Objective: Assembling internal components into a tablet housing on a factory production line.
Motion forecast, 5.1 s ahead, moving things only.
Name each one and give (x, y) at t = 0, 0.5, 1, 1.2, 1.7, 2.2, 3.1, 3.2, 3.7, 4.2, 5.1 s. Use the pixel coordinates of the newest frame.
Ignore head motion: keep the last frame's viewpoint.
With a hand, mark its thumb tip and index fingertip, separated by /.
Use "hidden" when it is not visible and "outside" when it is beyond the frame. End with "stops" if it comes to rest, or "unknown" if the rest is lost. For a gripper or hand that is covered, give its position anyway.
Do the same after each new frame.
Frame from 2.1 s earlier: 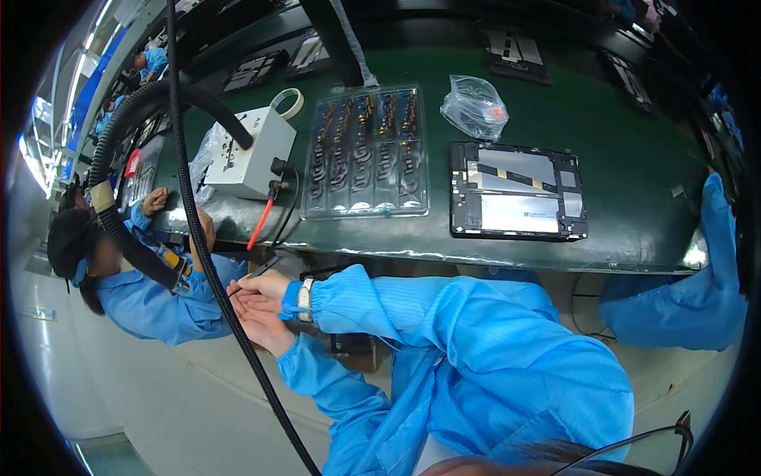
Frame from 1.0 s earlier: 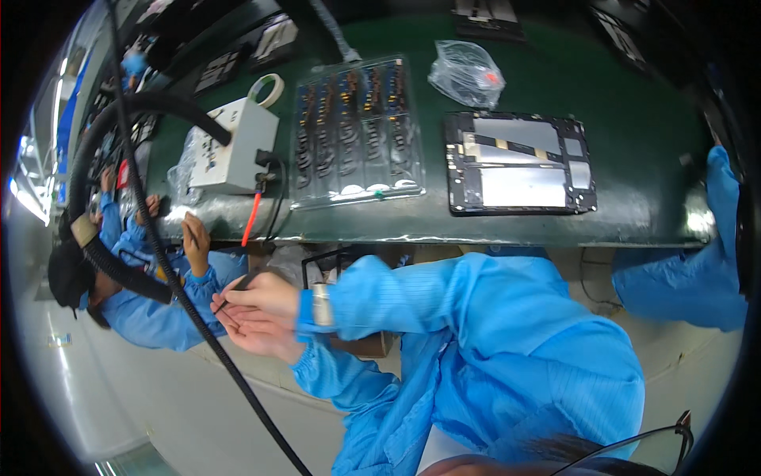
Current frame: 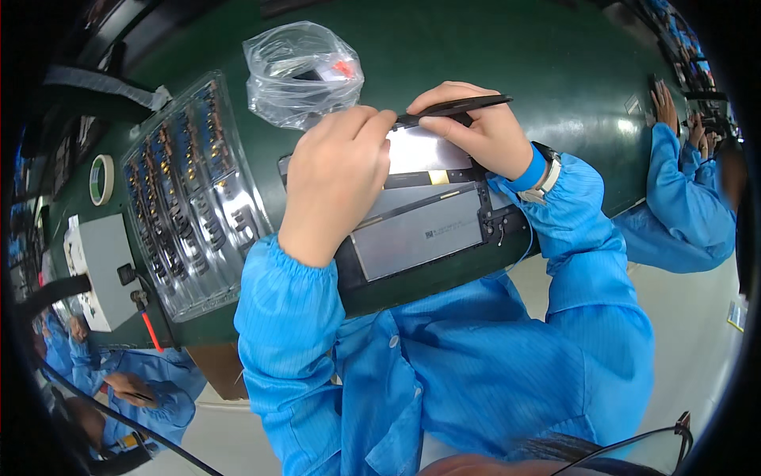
black tweezers: (458, 106) (467, 108) (475, 91) (494, 67) (527, 116) (531, 66) (525, 220) (521, 243) (488, 353) (412, 357) (392, 337)
open tablet housing: (404, 196) (403, 197) (403, 194) (406, 194) (389, 200) (401, 197) stops
thin flex cable with small circuit board: hidden hidden hidden hidden hidden hidden (139, 244) (184, 281) (453, 393) (411, 384) (350, 343)
left hand: (381, 145)/(389, 123) (378, 146)/(377, 105) (374, 145)/(377, 106) (367, 161)/(378, 135) (348, 313)/(306, 281) (154, 160)/(152, 151) (138, 284)/(129, 274) (212, 365)/(208, 372) (438, 403)/(448, 401) (395, 404)/(393, 368) (347, 345)/(336, 350)
right hand: (427, 122)/(414, 110) (432, 126)/(419, 109) (442, 107)/(429, 92) (472, 71)/(454, 59) (516, 113)/(493, 107) (512, 74)/(505, 67) (585, 104)/(586, 105) (613, 192)/(613, 196) (450, 393)/(433, 387) (403, 388)/(389, 367) (374, 348)/(357, 332)

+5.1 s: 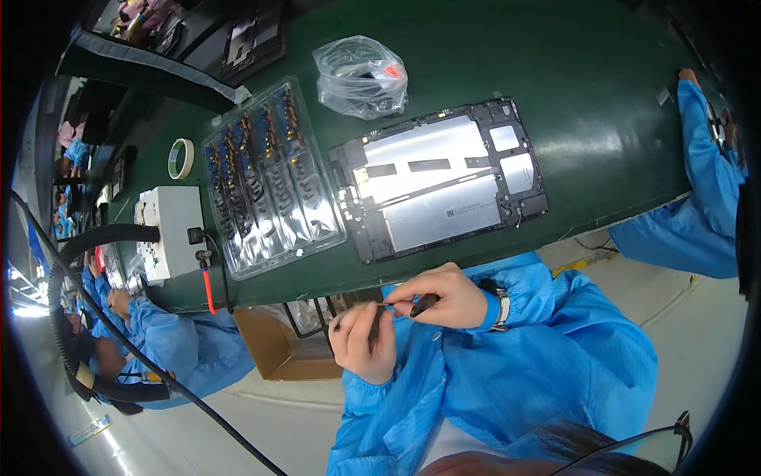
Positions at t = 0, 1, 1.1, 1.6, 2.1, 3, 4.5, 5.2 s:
black tweezers: (423, 305) (420, 337) (421, 340) (430, 316) (456, 301) (482, 301) (440, 145) (488, 121)
thin flex cable with small circuit board: (384, 306) (385, 324) (386, 327) (387, 313) (400, 296) (411, 275) (419, 121) (443, 129)
left hand: (382, 310)/(370, 309) (307, 327)/(308, 329) (259, 342)/(258, 340) (284, 325)/(277, 315) (382, 295)/(364, 272) (403, 271)/(393, 267) (400, 132)/(411, 85) (399, 138)/(421, 88)
right hand: (406, 314)/(392, 296) (402, 326)/(389, 318) (402, 331)/(388, 324) (406, 323)/(389, 311) (420, 319)/(406, 295) (420, 291)/(416, 279) (452, 130)/(434, 120) (484, 125)/(462, 99)

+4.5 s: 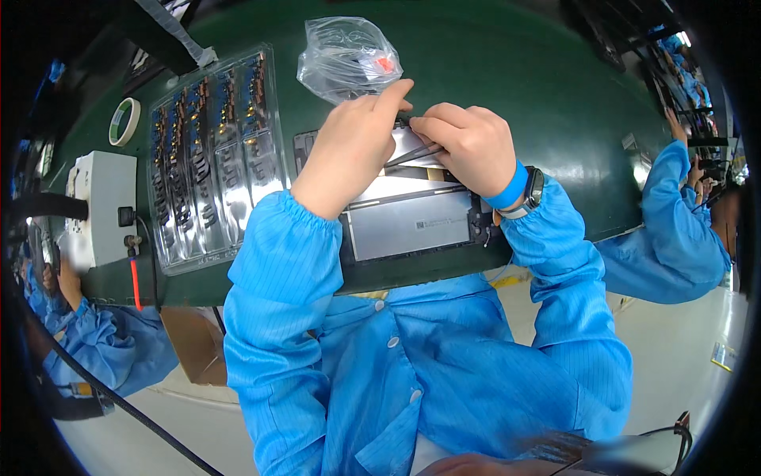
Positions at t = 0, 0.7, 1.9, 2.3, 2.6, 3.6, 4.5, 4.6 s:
black tweezers: (419, 152) (479, 139) (530, 143) (509, 144) (501, 138) (440, 151) (432, 135) (479, 114)
open tablet housing: (402, 190) (402, 190) (402, 190) (402, 190) (402, 190) (407, 190) (411, 195) (439, 181)
thin flex cable with small circuit board: (404, 123) (430, 137) (449, 141) (446, 139) (445, 134) (425, 138) hidden hidden
left hand: (380, 130)/(409, 84) (378, 136)/(420, 89) (376, 155)/(401, 137) (387, 151)/(401, 138) (397, 165)/(397, 157) (399, 309)/(418, 275) (438, 228)/(425, 206) (458, 238)/(432, 201)
right hand: (434, 140)/(420, 125) (471, 142)/(459, 111) (497, 142)/(499, 126) (492, 141)/(494, 124) (490, 137)/(492, 119) (449, 135)/(419, 112) (451, 136)/(418, 117) (478, 119)/(448, 86)

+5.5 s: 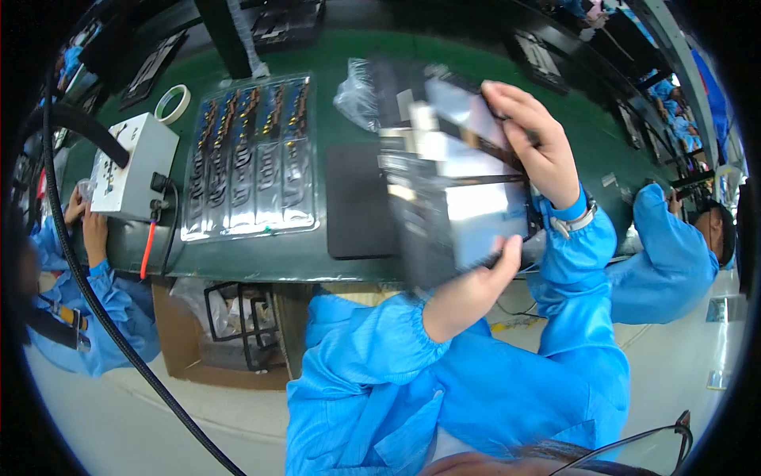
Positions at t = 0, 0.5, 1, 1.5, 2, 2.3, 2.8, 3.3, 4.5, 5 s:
black tweezers: (436, 169) (423, 181) (500, 225) (478, 109) (452, 36) (452, 37) hidden hidden (524, 226) hidden
open tablet housing: (458, 173) (407, 196) (409, 202) (462, 18) (385, 6) stops
open tablet housing: (539, 58) (539, 58) (539, 58) (539, 58) (539, 58) (539, 58) (508, 45) (502, 38) (422, 200) (412, 201)
left hand: (507, 260)/(512, 235) (413, 302)/(426, 289) (332, 274)/(317, 242) (413, 120)/(417, 76) (437, 162)/(458, 131) (434, 168)/(450, 136) (434, 174)/(452, 133) (435, 167)/(453, 117) (392, 290)/(366, 240) (395, 150)/(387, 107)
right hand: (509, 131)/(489, 95) (441, 178)/(419, 149) (485, 230)/(491, 204) (516, 65)/(513, 73) (438, 30)/(437, 36) (435, 36)/(434, 40) (524, 87)/(541, 75) (519, 83)/(519, 63) (508, 236)/(513, 212) (505, 101)/(472, 112)

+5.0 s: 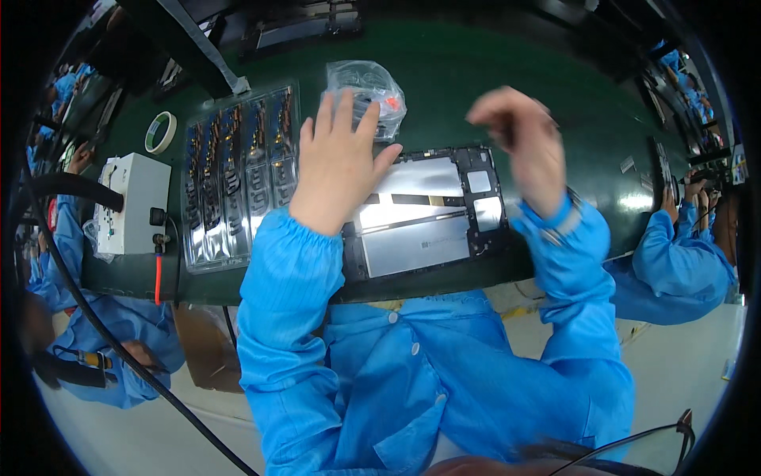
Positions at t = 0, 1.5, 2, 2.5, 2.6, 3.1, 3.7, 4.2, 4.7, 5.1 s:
black tweezers: hidden (449, 106) (473, 226) (386, 275) (277, 298) (152, 352) (529, 153) (462, 138) (466, 142) (460, 147)
tiny black ring part: hidden hidden (379, 229) (308, 308) (232, 339) hidden hidden hidden hidden hidden
left hand: (394, 155)/(382, 109) (311, 109)/(317, 85) (331, 158)/(401, 116) (238, 258)/(261, 197) (193, 309)/(187, 266) (156, 375)/(151, 361) (360, 201)/(372, 179) (404, 167)/(403, 154) (406, 180)/(412, 153) (402, 173)/(398, 124)
right hand: (511, 101)/(475, 112) (412, 116)/(403, 104) (426, 244)/(415, 219) (359, 299)/(341, 282) (258, 317)/(250, 307) (146, 370)/(150, 373) (505, 155)/(489, 147) (438, 150)/(431, 145) (440, 157)/(433, 146) (439, 157)/(432, 147)

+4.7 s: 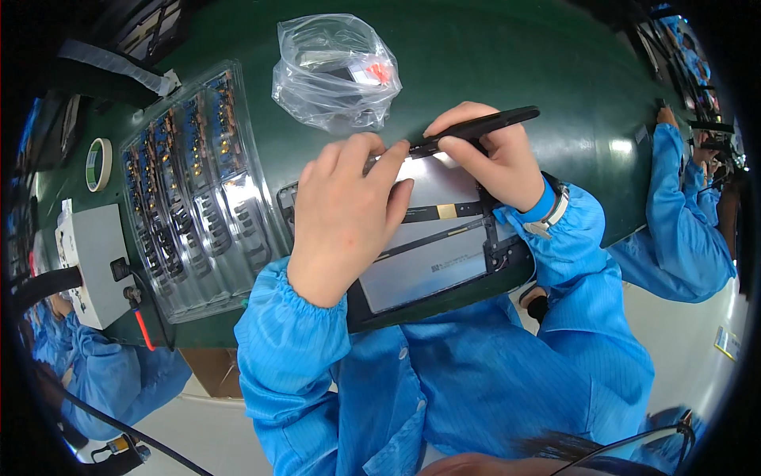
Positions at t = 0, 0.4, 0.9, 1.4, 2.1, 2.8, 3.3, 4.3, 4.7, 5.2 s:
black tweezers: (476, 126) (469, 135) (470, 133) (474, 135) (539, 220) (587, 272) (496, 304) (450, 353) (427, 334) (414, 362)
open tablet housing: (407, 231) (404, 229) (405, 229) (405, 231) (410, 211) (412, 219) stops
thin flex cable with small circuit board: hidden hidden hidden hidden hidden hidden (234, 273) (413, 284) (352, 300) (376, 284)
left hand: (398, 185)/(402, 148) (391, 177)/(377, 111) (395, 178)/(381, 109) (391, 179)/(383, 111) (345, 311)/(315, 296) (162, 144)/(155, 140) (323, 374)/(338, 372) (381, 326)/(390, 315) (330, 349)/(326, 350) (357, 324)/(354, 320)
right hand: (441, 147)/(430, 132) (440, 150)/(430, 136) (440, 150)/(427, 135) (443, 152)/(430, 133) (521, 221)/(523, 202) (570, 247)/(566, 237) (444, 326)/(402, 314) (417, 319)/(409, 310) (390, 328)/(377, 317) (390, 327)/(376, 316)

